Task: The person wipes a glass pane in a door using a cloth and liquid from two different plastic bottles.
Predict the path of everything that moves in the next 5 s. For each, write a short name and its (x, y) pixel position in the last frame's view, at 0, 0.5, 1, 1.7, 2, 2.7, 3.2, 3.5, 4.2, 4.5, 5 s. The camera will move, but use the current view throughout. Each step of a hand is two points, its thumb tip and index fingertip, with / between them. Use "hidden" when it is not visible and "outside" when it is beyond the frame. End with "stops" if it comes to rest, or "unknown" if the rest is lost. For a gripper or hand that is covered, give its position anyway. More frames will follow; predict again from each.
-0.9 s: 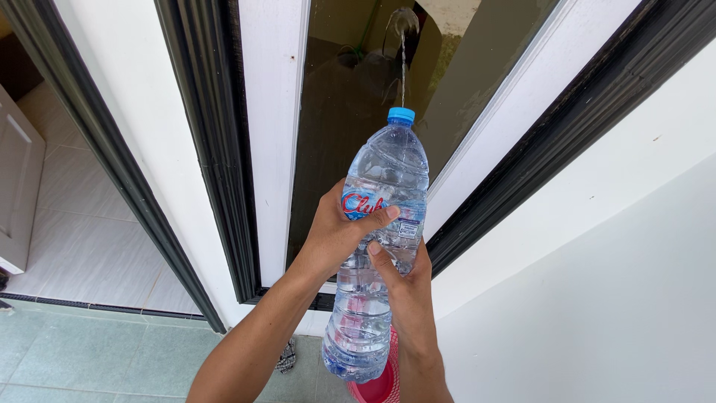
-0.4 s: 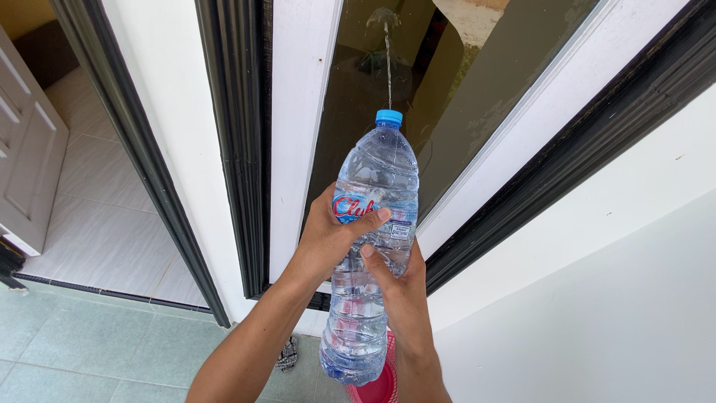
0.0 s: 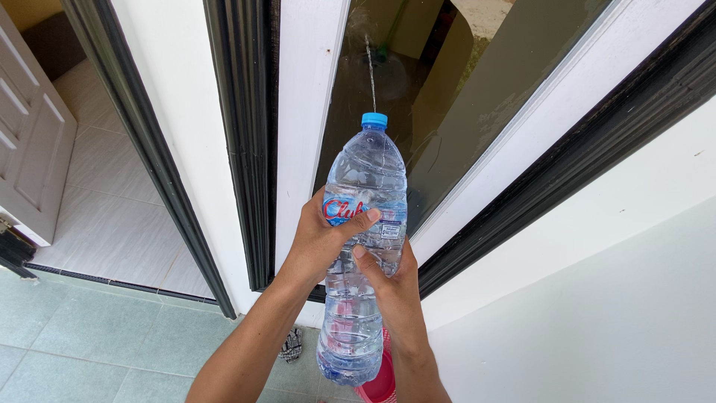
large clear water bottle with blue cap: (361, 249) (360, 253) (368, 254) (372, 251) (373, 253) (374, 250) (376, 254) (389, 261) (439, 273) (452, 271) (460, 269)
left hand: (376, 216)/(364, 196) (373, 218)/(364, 202) (383, 221)/(373, 206) (385, 221)/(375, 206) (385, 224)/(375, 209) (383, 225)/(374, 214) (386, 228)/(377, 217) (403, 236)/(396, 222) (460, 251)/(454, 234) (475, 251)/(468, 229) (483, 249)/(477, 228)
right hand: (359, 250)/(365, 228) (356, 251)/(365, 229) (366, 250)/(374, 232) (368, 249)/(377, 232) (369, 252)/(376, 237) (368, 252)/(380, 236) (371, 256)/(381, 241) (385, 261)/(396, 246) (437, 273)/(450, 261) (448, 271)/(463, 257) (454, 272)/(470, 258)

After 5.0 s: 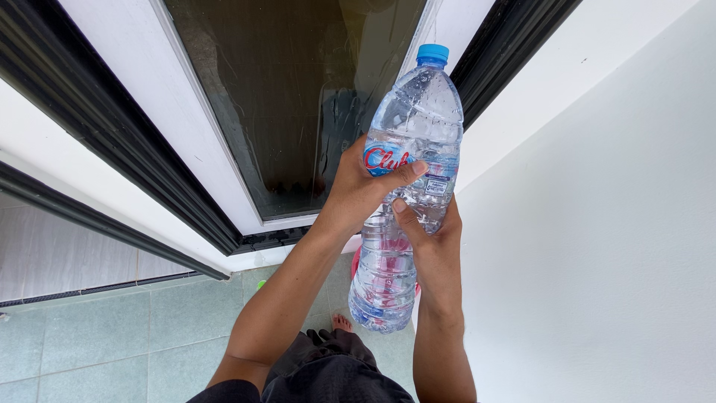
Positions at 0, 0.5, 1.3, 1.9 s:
large clear water bottle with blue cap: (404, 197) (390, 210) (381, 228) (378, 235)
left hand: (421, 168)/(411, 142) (406, 180)/(396, 158) (393, 195)/(386, 181) (388, 203)/(380, 192)
right hand: (398, 204)/(412, 180) (387, 212)/(398, 190) (380, 222)/(387, 206) (377, 226)/(383, 212)

